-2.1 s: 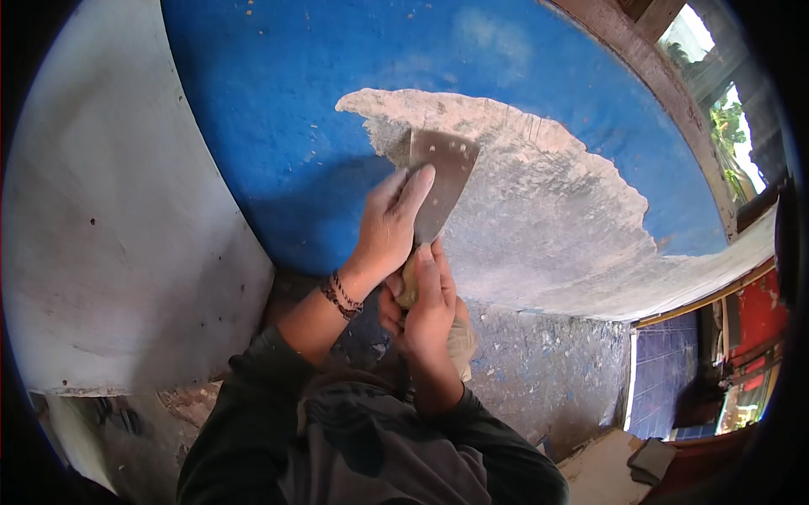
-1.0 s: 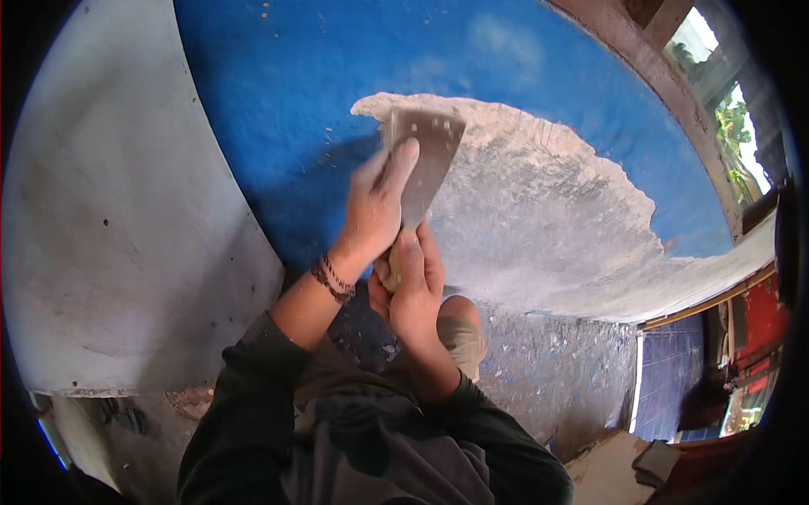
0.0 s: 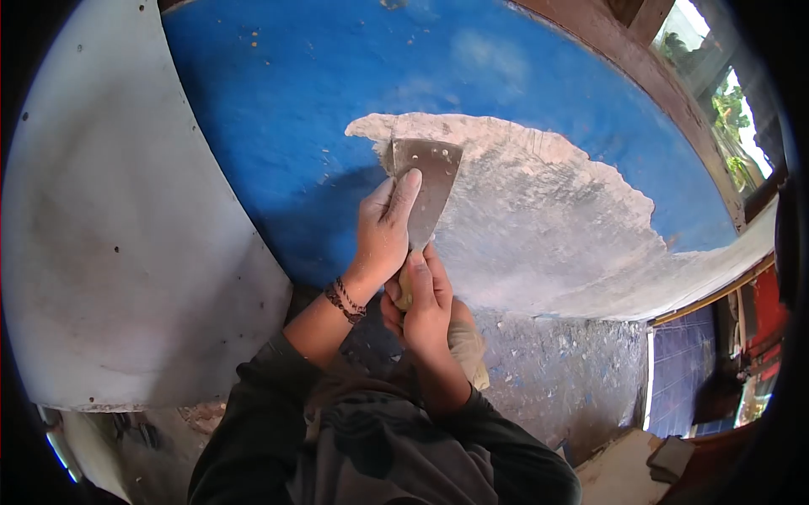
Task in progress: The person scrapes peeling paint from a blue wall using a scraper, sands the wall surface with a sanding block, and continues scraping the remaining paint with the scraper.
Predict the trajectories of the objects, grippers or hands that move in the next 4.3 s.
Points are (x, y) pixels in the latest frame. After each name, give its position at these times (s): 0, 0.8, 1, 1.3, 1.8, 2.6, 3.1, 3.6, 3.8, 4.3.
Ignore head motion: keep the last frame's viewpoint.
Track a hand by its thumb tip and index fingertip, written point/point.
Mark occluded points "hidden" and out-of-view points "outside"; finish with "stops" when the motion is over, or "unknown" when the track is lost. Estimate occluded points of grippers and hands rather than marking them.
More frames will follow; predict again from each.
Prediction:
metal scraper with yellowish handle: (423, 217) (413, 220) (410, 230) (426, 257) (481, 251) (465, 232) (442, 232) (436, 226) (423, 241) (423, 214)
left hand: (415, 165)/(416, 192) (401, 175)/(411, 195) (398, 185)/(406, 208) (404, 223)/(402, 250) (477, 274)/(455, 237) (477, 233)/(462, 197) (468, 248)/(481, 237) (456, 232)/(472, 224) (443, 242)/(463, 239) (445, 219)/(468, 226)
right hand: (419, 249)/(400, 236) (407, 254)/(395, 233) (401, 263)/(389, 246) (428, 293)/(425, 276) (511, 289)/(508, 254) (584, 289)/(511, 278) (519, 275)/(472, 263) (512, 272)/(472, 250) (479, 273)/(438, 248) (499, 323)/(451, 280)

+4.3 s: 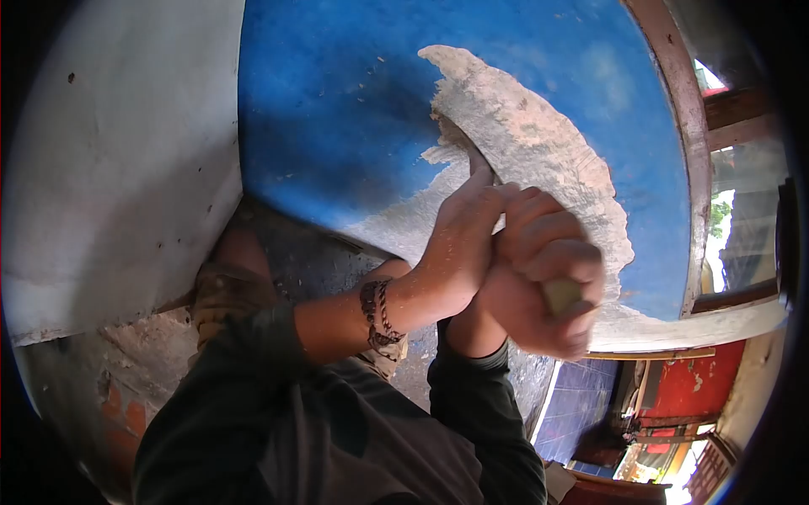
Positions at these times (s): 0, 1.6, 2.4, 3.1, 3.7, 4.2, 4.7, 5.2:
metal scraper with yellowish handle: (494, 178) (484, 162) (487, 153) (482, 181) (469, 173) (458, 176) (453, 184) (473, 194)
left hand: (495, 191)/(512, 207) (502, 196)/(508, 159) (497, 174)/(518, 156) (467, 169)/(484, 156) (480, 185)/(507, 169) (467, 204)/(481, 204) (469, 204)/(486, 188) (486, 207)/(480, 169)
right hand: (573, 324)/(519, 262) (595, 249)/(530, 203) (621, 220)/(538, 179) (563, 194)/(490, 189) (542, 228)/(529, 244) (512, 226)/(509, 246) (503, 249)/(500, 257) (569, 277)/(527, 279)

